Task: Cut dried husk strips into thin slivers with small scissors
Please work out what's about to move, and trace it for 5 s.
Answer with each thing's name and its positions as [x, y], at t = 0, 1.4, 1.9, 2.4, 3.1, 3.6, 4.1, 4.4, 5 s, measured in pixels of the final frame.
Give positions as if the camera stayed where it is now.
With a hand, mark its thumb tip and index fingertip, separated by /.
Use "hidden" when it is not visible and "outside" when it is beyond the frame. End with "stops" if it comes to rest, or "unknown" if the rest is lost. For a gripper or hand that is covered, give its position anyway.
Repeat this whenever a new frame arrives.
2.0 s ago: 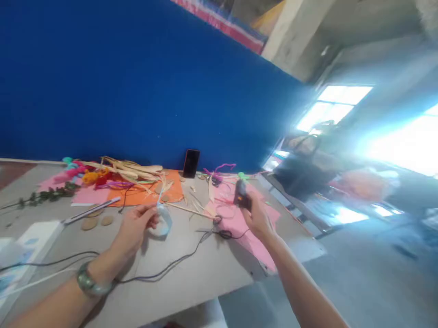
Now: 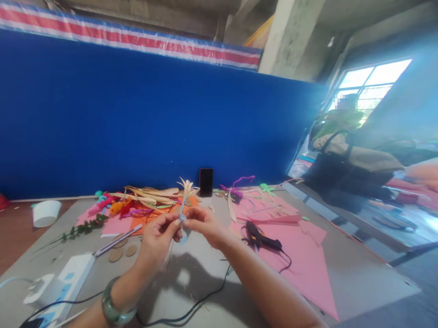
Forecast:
husk flower with light blue ribbon stem: [183, 206] [186, 207] [187, 209] [183, 216] [176, 218] [172, 216] [171, 213] [173, 211] [170, 207]
left hand: [181, 220]/[182, 217] [177, 228]/[183, 218] [180, 228]/[183, 224] [176, 221]/[180, 216] [178, 215]/[174, 218] [177, 216]/[170, 214] [174, 215]/[166, 215] [180, 218]/[174, 211] [175, 216]/[175, 219]
right hand: [184, 222]/[185, 220] [183, 218]/[184, 224] [181, 215]/[188, 225] [178, 223]/[184, 230] [179, 232]/[177, 232] [180, 229]/[178, 230] [176, 228]/[178, 235] [178, 221]/[180, 229] [175, 227]/[177, 232]

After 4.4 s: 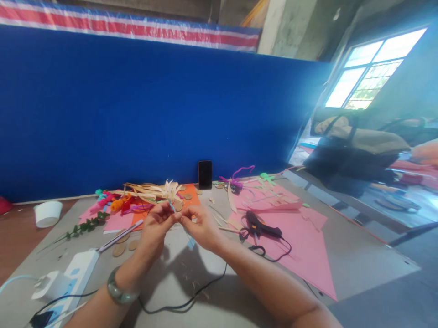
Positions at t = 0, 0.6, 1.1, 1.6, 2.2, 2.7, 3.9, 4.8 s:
husk flower with light blue ribbon stem: [172, 205] [169, 201] [180, 212] [185, 214] [188, 220] [192, 227] [193, 230] [182, 214]
left hand: [179, 212]/[173, 205] [174, 210]/[174, 213] [183, 220]/[184, 229] [187, 225]/[186, 232] [188, 227]/[187, 235] [193, 236]/[191, 243] [192, 232]/[190, 242] [186, 217]/[188, 222]
right hand: [178, 215]/[179, 223] [174, 220]/[177, 226] [184, 213]/[182, 203] [185, 211]/[184, 207] [189, 213]/[190, 209] [192, 222]/[197, 216] [193, 226]/[195, 225] [185, 215]/[185, 213]

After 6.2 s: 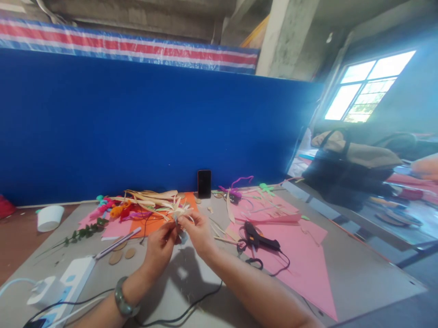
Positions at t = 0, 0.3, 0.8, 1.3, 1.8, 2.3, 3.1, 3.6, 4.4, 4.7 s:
husk flower with light blue ribbon stem: [177, 218] [178, 218] [174, 218] [177, 219] [174, 216] [169, 212] [162, 209] [162, 208] [167, 203] [164, 204]
left hand: [177, 230]/[180, 228] [179, 231]/[181, 232] [178, 228]/[179, 232] [180, 228]/[182, 231] [176, 223]/[176, 229] [172, 219]/[171, 226] [168, 215]/[167, 223] [163, 211]/[168, 218] [162, 211]/[160, 222] [166, 213]/[164, 211]
right hand: [179, 217]/[180, 223] [180, 218]/[179, 223] [175, 223]/[176, 222] [177, 217]/[177, 223] [178, 216]/[175, 217] [174, 226]/[175, 230] [170, 231]/[176, 231] [171, 229]/[174, 235] [174, 225]/[178, 232] [172, 229]/[175, 235]

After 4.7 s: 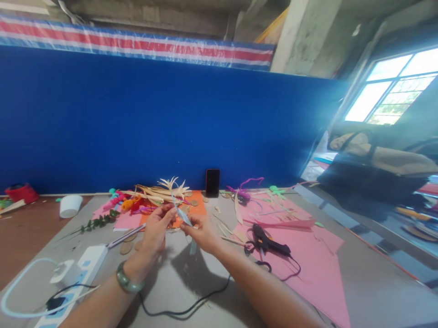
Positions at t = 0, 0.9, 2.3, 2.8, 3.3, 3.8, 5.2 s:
husk flower with light blue ribbon stem: [175, 200] [208, 181] [358, 240] [343, 237] [329, 234] [322, 237] [322, 237]
left hand: [176, 210]/[174, 207] [179, 213]/[183, 209] [178, 239]/[168, 243] [173, 236]/[172, 235] [173, 237]/[169, 239] [171, 230]/[172, 237] [169, 233]/[174, 249]
right hand: [181, 225]/[184, 232] [205, 206]/[207, 208] [338, 238]/[341, 243] unknown

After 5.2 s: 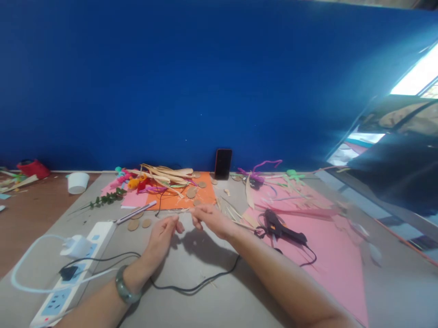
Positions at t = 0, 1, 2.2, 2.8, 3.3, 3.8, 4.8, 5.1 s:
wide dried husk strip: hidden hidden hidden hidden hidden [177, 173] [160, 167] [172, 172]
left hand: [176, 216]/[181, 231] [184, 220]/[186, 224] [173, 219]/[174, 229] [183, 226]/[178, 238] [183, 229]/[185, 229] [184, 234]/[193, 228] stops
right hand: [190, 209]/[196, 223] [185, 217]/[183, 225] [192, 216]/[196, 221] [216, 189]/[216, 198] [217, 203]/[213, 186] [204, 201]/[200, 196] [171, 172]/[174, 176] [187, 170]/[192, 172]

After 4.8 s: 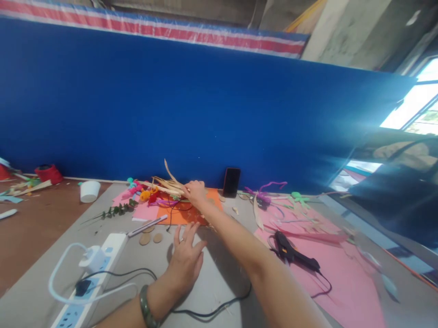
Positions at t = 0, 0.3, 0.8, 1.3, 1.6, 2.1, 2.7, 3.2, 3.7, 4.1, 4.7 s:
wide dried husk strip: [175, 181] [183, 187] [190, 169] [186, 229] [190, 243] [204, 232] [208, 253] [201, 235] [198, 229] [199, 232] [188, 233]
left hand: [198, 250]/[207, 244] [198, 250]/[207, 245] [198, 250]/[207, 243] [191, 228]/[193, 225] [192, 227]/[195, 226] [166, 211]/[176, 211] [207, 249]/[204, 251] [204, 247]/[202, 242] [197, 238]/[193, 239] [197, 238]/[197, 234] [198, 238]/[198, 234]
right hand: [183, 187]/[185, 191] [196, 186]/[201, 187] [205, 169]/[206, 172] [200, 240]/[206, 242] [201, 245]/[205, 251] [212, 236]/[214, 241] [207, 242]/[211, 245] [234, 218]/[226, 219] [280, 252]/[277, 253] [288, 284]/[275, 274] [278, 266]/[280, 266]

